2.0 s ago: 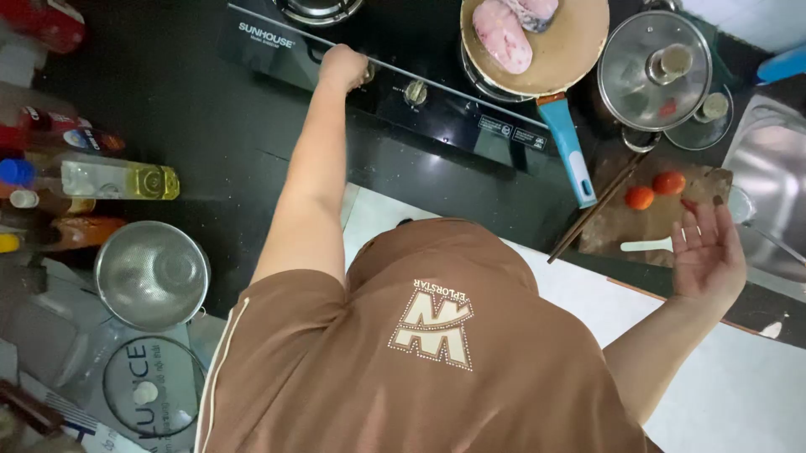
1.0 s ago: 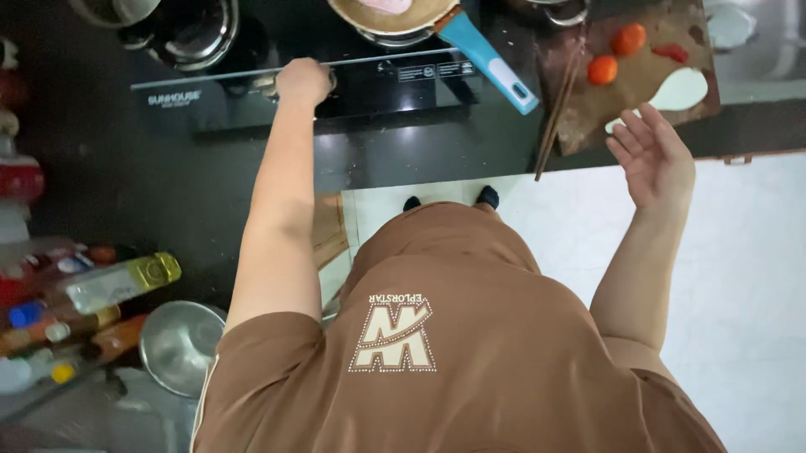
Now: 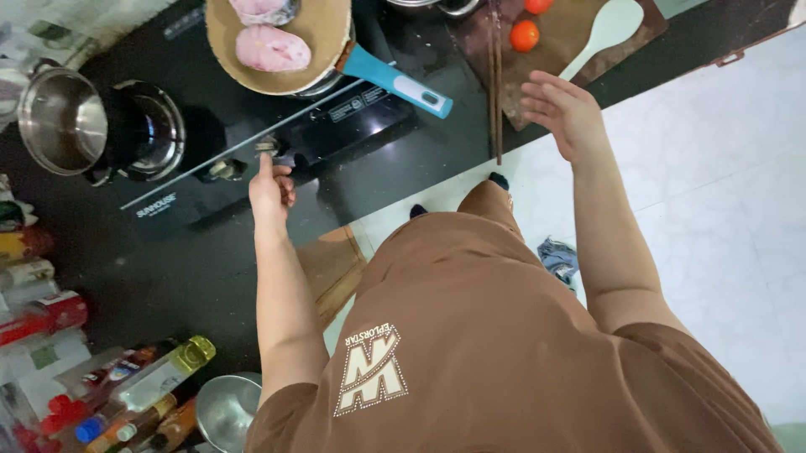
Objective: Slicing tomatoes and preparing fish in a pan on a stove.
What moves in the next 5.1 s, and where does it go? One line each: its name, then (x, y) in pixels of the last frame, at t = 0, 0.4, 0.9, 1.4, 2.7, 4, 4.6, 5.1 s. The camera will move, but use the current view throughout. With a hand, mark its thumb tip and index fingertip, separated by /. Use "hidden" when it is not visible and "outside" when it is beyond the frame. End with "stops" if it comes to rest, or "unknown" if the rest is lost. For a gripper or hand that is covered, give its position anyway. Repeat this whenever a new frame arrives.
pair of long wooden chopsticks: (495, 78) (495, 78) (495, 78) (508, 79) (273, 110) (304, 90) (327, 122) (361, 102)
left hand: (262, 153)/(286, 172) (414, 178)/(406, 188) (508, 142)/(473, 125) (504, 157)/(493, 149) (277, 135)/(275, 120) (320, 100)/(316, 94) (341, 129)/(340, 122) (392, 154)/(390, 144)
right hand: (547, 88)/(536, 76) (544, 86)/(534, 76) (606, 78)/(596, 66) (575, 88)/(554, 79) (474, 129)/(472, 96) (450, 103)/(438, 93) (476, 106)/(468, 86) (549, 41)/(549, 20)

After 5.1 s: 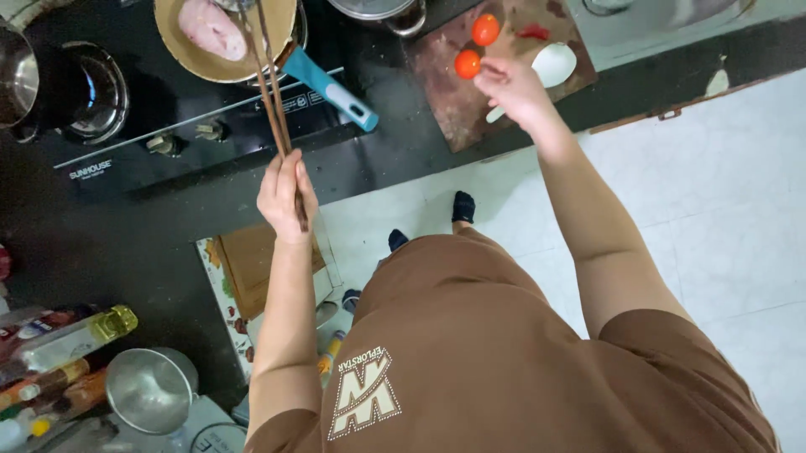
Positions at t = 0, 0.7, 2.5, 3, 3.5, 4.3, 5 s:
pair of long wooden chopsticks: (273, 111) (299, 117) (80, 329) (68, 321) (63, 279) (209, 135) (290, 94)
small glass lid: outside outside hidden hidden (20, 84) stops
left hand: (300, 163)/(298, 154) (335, 169)/(330, 158) (114, 396)/(120, 373) (103, 390)/(110, 368) (94, 371)/(101, 349) (244, 199)/(242, 183) (311, 127)/(306, 112)
right hand: (477, 80)/(484, 61) outside unknown

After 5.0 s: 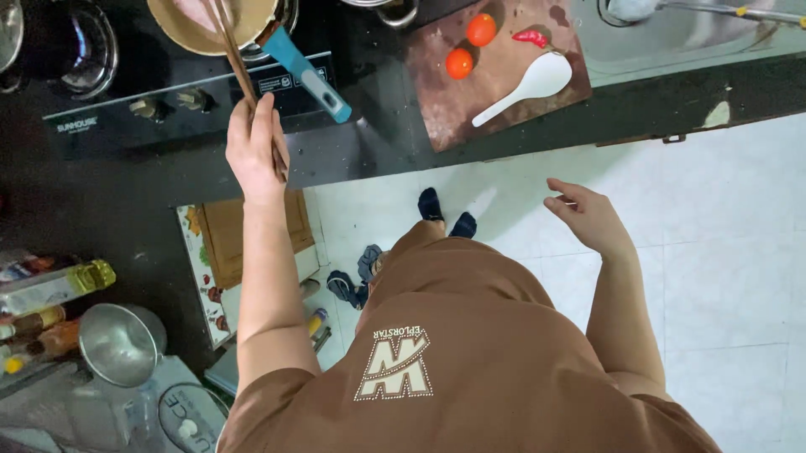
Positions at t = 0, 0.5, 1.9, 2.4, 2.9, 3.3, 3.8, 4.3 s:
pair of long wooden chopsticks: (244, 78) (238, 32) (250, 15) outside outside stops
left hand: (274, 113)/(268, 97) (258, 80)/(259, 56) (255, 52)/(263, 34) (244, 64)/(250, 35) (220, 65)/(232, 30) (277, 78)/(292, 53) (489, 100)/(501, 76) (500, 105)/(499, 80)
right hand: (548, 200)/(551, 181) (528, 186)/(532, 165) (543, 196)/(550, 176) (535, 193)/(540, 172) (539, 165)/(546, 143) (555, 115)/(560, 89) (646, 66)/(645, 44) (571, 39)/(565, 19)

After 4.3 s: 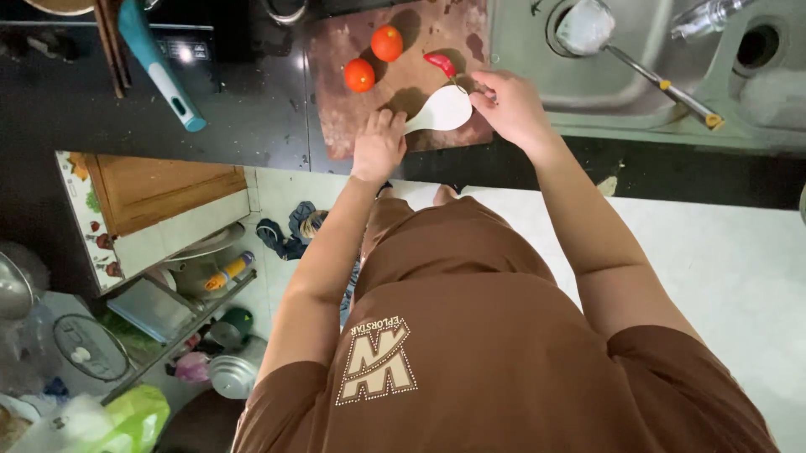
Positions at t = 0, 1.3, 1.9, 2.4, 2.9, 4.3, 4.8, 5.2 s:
white plastic rice paddle: (436, 113) (336, 48) stops
dark-bladed kitchen knife: hidden hidden hidden hidden hidden (689, 105) (360, 107) (331, 151)
left hand: (402, 138)/(403, 113) (355, 155)/(358, 140) (376, 168)/(391, 152) (361, 179)/(370, 167) (408, 207)/(413, 198) (570, 166)/(564, 120) (371, 177)/(370, 171) (324, 199)/(328, 191)
right hand: (471, 99)/(473, 73) (652, 131)/(650, 119) (653, 154)/(655, 142) (688, 134)/(690, 120) outside (643, 143)/(640, 130) (431, 158)/(434, 132) (429, 74)/(436, 50)

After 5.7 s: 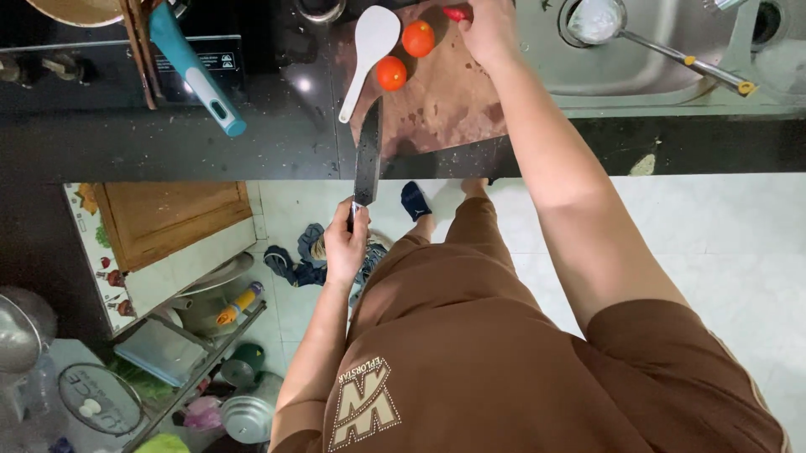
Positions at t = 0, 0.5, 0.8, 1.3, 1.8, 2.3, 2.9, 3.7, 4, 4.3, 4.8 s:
dark-bladed kitchen knife: (368, 157) (377, 156) (426, 138) (443, 143) (459, 114) (435, 120) (455, 130) (450, 132) (477, 97) (458, 103) (457, 122)
red tomato: (418, 39) (433, 72) (465, 116) (460, 112) (456, 111) (470, 121) (466, 108) (467, 107) (474, 108) (476, 113) (469, 104)
left hand: (364, 210)/(362, 199) (364, 196)/(356, 185) (404, 175)/(399, 159) (408, 182)/(414, 163) (426, 152)/(429, 143) (414, 152)/(410, 145) (424, 171)/(426, 160) (415, 173)/(420, 159) (439, 142)/(444, 129) (428, 144)/(432, 130) (423, 165)/(427, 154)
right hand: (462, 19)/outside (434, 94)/(427, 53) (459, 134)/(467, 98) (465, 116)/(473, 115) (463, 119)/(469, 119) (474, 126)/(475, 118) (472, 108)/(482, 104) (469, 108)/(482, 102) (473, 111)/(481, 107) (479, 111)/(485, 105) (473, 105)/(483, 101)

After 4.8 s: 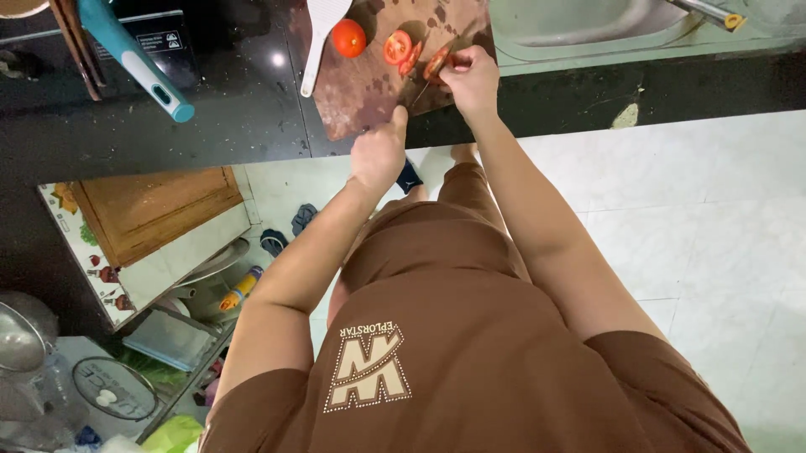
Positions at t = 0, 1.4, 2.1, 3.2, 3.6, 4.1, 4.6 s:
dark-bladed kitchen knife: (424, 83) (455, 48) (432, 79) (438, 79) (450, 62) (450, 61) (362, 72)
red tomato: (438, 63) (446, 60) (452, 72) (457, 71) (457, 71) (457, 76) (417, 70)
left hand: (394, 132)/(397, 121) (420, 96)/(423, 85) (409, 122)/(406, 110) (407, 123)/(407, 110) (414, 118)/(420, 91) (410, 113)/(415, 92) (359, 123)/(348, 119)
right hand: (442, 63)/(453, 58) (451, 70)/(460, 64) (451, 71)/(458, 67) (455, 67)/(459, 67) (455, 69)/(459, 70) (451, 72)/(460, 69) (406, 31)/(415, 14)

